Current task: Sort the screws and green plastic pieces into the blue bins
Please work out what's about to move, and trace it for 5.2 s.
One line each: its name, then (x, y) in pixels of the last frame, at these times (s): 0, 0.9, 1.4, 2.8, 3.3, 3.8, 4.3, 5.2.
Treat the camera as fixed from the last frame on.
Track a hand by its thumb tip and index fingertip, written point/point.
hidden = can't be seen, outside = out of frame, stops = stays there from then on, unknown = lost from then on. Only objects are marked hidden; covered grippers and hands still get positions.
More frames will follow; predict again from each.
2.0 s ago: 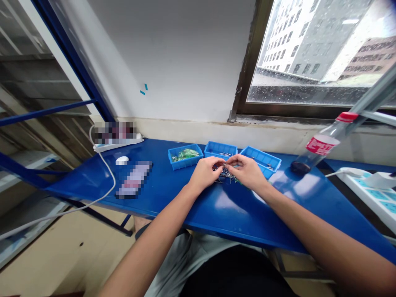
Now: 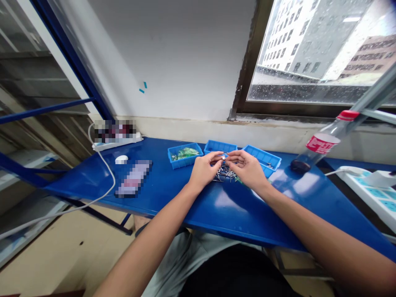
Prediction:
small metal screw: (225, 156) (224, 154) (224, 155) (224, 155) (241, 151) hidden hidden hidden
small metal screw: hidden hidden hidden hidden hidden hidden (223, 165) (225, 155)
left hand: (223, 162)/(226, 155) (220, 156)/(217, 148) (223, 157)/(216, 150) (224, 161)/(223, 151) (227, 168)/(228, 163) (226, 173)/(227, 171) (219, 168)/(225, 166) (223, 161)/(226, 158)
right hand: (226, 162)/(229, 157) (227, 160)/(228, 157) (227, 159)/(228, 157) (225, 162)/(227, 158) (242, 153)/(239, 151) (233, 160)/(231, 159) (228, 165)/(225, 164) (230, 167)/(226, 159)

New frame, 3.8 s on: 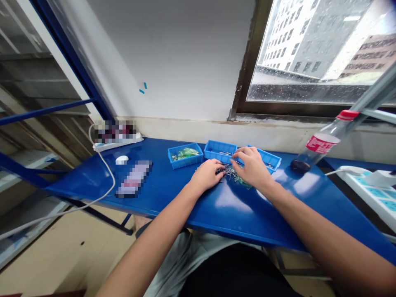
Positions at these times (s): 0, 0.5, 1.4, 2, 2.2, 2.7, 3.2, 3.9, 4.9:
small metal screw: hidden (223, 165) (225, 156) (225, 158) (225, 159) (227, 161) (224, 160) (227, 157) (226, 157)
left hand: (226, 173)/(227, 171) (219, 169)/(225, 166) (224, 161)/(226, 158) (224, 161)/(226, 156) (224, 160)/(225, 152) (227, 161)/(228, 156) (224, 159)/(220, 160) (227, 160)/(229, 158) (227, 160)/(227, 157)
right hand: (233, 160)/(231, 159) (228, 165)/(225, 164) (230, 167)/(226, 159) (227, 162)/(227, 162) (226, 163)/(225, 163) (225, 164)/(224, 165) (225, 165)/(222, 163) (226, 162)/(225, 162) (227, 160)/(228, 160)

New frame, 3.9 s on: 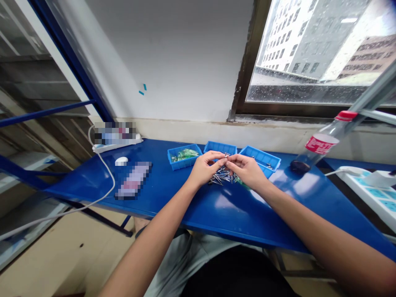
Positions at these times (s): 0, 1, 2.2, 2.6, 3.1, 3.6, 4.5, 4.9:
small metal screw: hidden hidden hidden hidden (224, 169) (225, 155) (224, 161) (224, 160)
left hand: (227, 161)/(228, 159) (226, 161)/(226, 158) (222, 160)/(224, 161) (219, 162)/(223, 160) (220, 162)/(223, 161) (221, 162)/(224, 161) (223, 162)/(225, 152) (223, 160)/(224, 160)
right hand: (225, 163)/(225, 163) (227, 161)/(227, 161) (226, 164)/(225, 165) (227, 172)/(222, 172) (227, 171)/(225, 172) (231, 166)/(226, 159) (225, 164)/(223, 165) (225, 164)/(223, 164)

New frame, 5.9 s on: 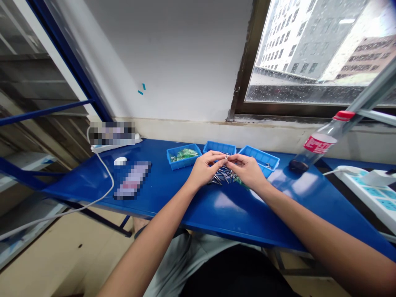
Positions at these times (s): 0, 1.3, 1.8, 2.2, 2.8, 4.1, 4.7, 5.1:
small metal screw: hidden hidden (217, 161) (223, 158) stops
left hand: (226, 161)/(229, 159) (219, 170)/(222, 169) (213, 163)/(220, 161) (222, 161)/(225, 158) (218, 164)/(228, 162) (223, 164)/(225, 150) (224, 161)/(223, 153) (222, 160)/(217, 161)

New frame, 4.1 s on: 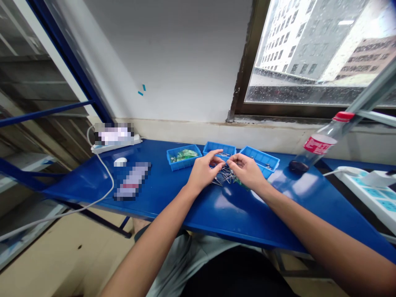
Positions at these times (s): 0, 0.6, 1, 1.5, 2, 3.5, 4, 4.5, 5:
left hand: (223, 165)/(225, 151) (224, 162)/(223, 154) (223, 161)/(217, 162) (225, 161)/(227, 160) (227, 163)/(230, 160) (225, 178)/(225, 173) (219, 168)/(222, 167) (220, 163)/(223, 156) (222, 161)/(225, 162)
right hand: (227, 162)/(228, 164) (224, 165)/(222, 166) (223, 165)/(221, 165) (224, 165)/(220, 165) (225, 164)/(226, 165) (229, 156)/(230, 164) (228, 161)/(227, 164) (226, 166)/(224, 160) (223, 165)/(224, 160)

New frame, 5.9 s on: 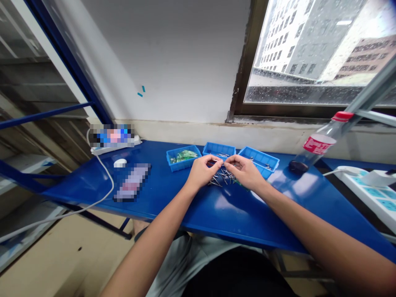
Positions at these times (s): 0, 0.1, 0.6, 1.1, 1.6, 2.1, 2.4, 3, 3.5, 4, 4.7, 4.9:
small metal screw: (223, 161) (223, 161) (225, 161) (225, 159) (227, 159) (228, 156) (232, 157) (230, 157) hidden hidden hidden hidden
small metal screw: hidden hidden hidden hidden hidden hidden hidden (221, 164) (222, 160) stops
left hand: (223, 162)/(223, 164) (223, 162)/(221, 164) (224, 163)/(224, 163) (224, 161)/(224, 160) (227, 164)/(231, 160) (225, 171)/(226, 162) (230, 183)/(231, 174) (219, 169)/(225, 165) (221, 160)/(216, 154) (226, 167)/(226, 157) (222, 160)/(215, 150) (222, 161)/(214, 153)
right hand: (225, 164)/(225, 165) (224, 165)/(223, 166) (223, 167)/(220, 168) (223, 166)/(219, 165) (226, 163)/(224, 163) (229, 157)/(227, 159) (233, 153)/(230, 161) (231, 155)/(229, 162) (224, 165)/(227, 162) (227, 161)/(228, 157) (225, 162)/(226, 160) (225, 163)/(225, 161)

